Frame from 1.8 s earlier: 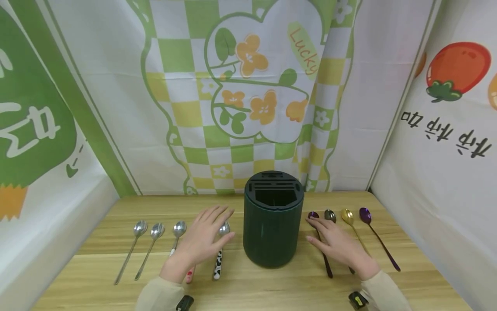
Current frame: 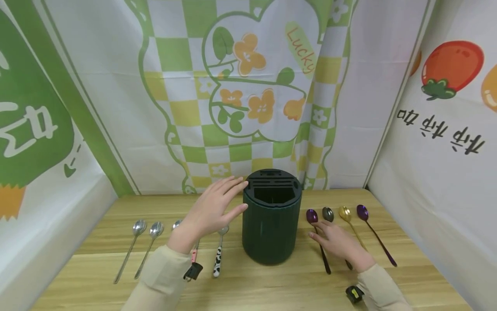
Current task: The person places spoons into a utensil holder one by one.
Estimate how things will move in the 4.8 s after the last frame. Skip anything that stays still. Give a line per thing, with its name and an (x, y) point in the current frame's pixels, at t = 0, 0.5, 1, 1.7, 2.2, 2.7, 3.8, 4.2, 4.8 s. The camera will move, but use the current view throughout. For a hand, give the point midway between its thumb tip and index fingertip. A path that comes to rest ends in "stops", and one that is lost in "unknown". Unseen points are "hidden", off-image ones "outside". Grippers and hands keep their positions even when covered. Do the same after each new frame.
left hand: (241, 193) (246, 191) (248, 190) stops

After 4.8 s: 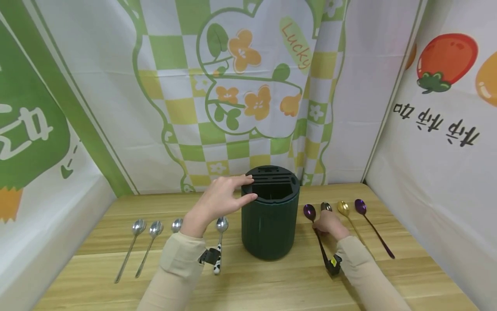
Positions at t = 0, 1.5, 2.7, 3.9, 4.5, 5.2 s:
purple long-handled spoon: (318, 235) (318, 232) (317, 223) (319, 205) (320, 198) (319, 187)
right hand: (309, 226) (309, 222) (307, 210) (310, 195) (311, 188) (310, 178)

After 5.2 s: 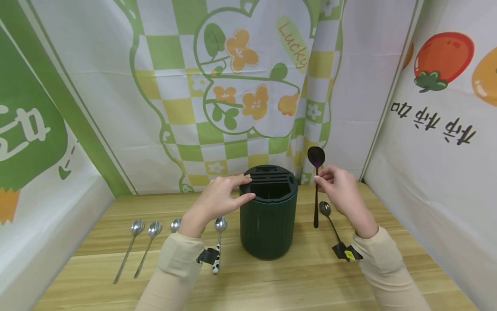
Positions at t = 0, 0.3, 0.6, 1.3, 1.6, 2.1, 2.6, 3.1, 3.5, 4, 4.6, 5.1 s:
purple long-handled spoon: (317, 187) (315, 182) (313, 178) (313, 169) (313, 164) (309, 155) (305, 148) (299, 146) (295, 149) (294, 153) (292, 159) (291, 166)
right hand: (307, 177) (306, 173) (305, 169) (304, 161) (305, 156) (301, 148) (297, 140) (291, 139) (288, 142) (287, 145) (286, 151) (285, 157)

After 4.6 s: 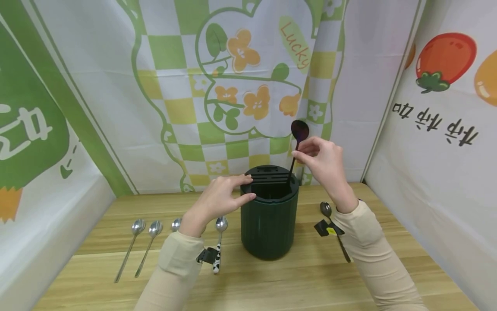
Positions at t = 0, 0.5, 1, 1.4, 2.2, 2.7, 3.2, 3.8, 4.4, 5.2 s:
purple long-handled spoon: (294, 160) (292, 166) (290, 171) (289, 175) (288, 179) (287, 180) (263, 193) stops
right hand: (287, 151) (286, 158) (284, 162) (282, 166) (281, 173) (282, 176) (296, 177) (307, 187) (314, 197) (321, 209)

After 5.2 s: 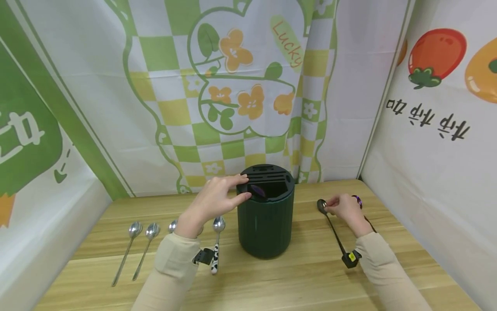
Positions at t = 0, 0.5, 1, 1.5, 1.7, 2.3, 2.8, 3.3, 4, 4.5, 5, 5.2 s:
black long-handled spoon: (333, 229) (333, 229) (333, 229) (333, 228) (332, 228) (332, 228) (331, 228) (331, 226) (328, 221) (325, 216) (323, 208) (322, 204)
right hand: (318, 206) (320, 212) (320, 216) (319, 218) (320, 218) (320, 218) (320, 216) (319, 216) (314, 209) (312, 204) (310, 196) (309, 193)

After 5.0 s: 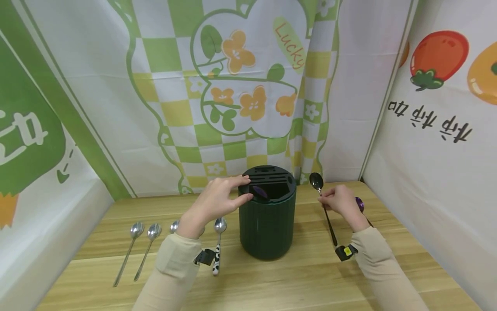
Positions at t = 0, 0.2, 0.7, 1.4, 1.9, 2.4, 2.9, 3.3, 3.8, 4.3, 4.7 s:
black long-handled spoon: (325, 209) (324, 205) (320, 195) (316, 182) (314, 172) (310, 163) (304, 154) (299, 147) (292, 143) (283, 145) (279, 151)
right hand: (312, 197) (311, 195) (308, 186) (305, 173) (303, 163) (299, 156) (293, 147) (289, 141) (282, 137) (274, 139) (270, 143)

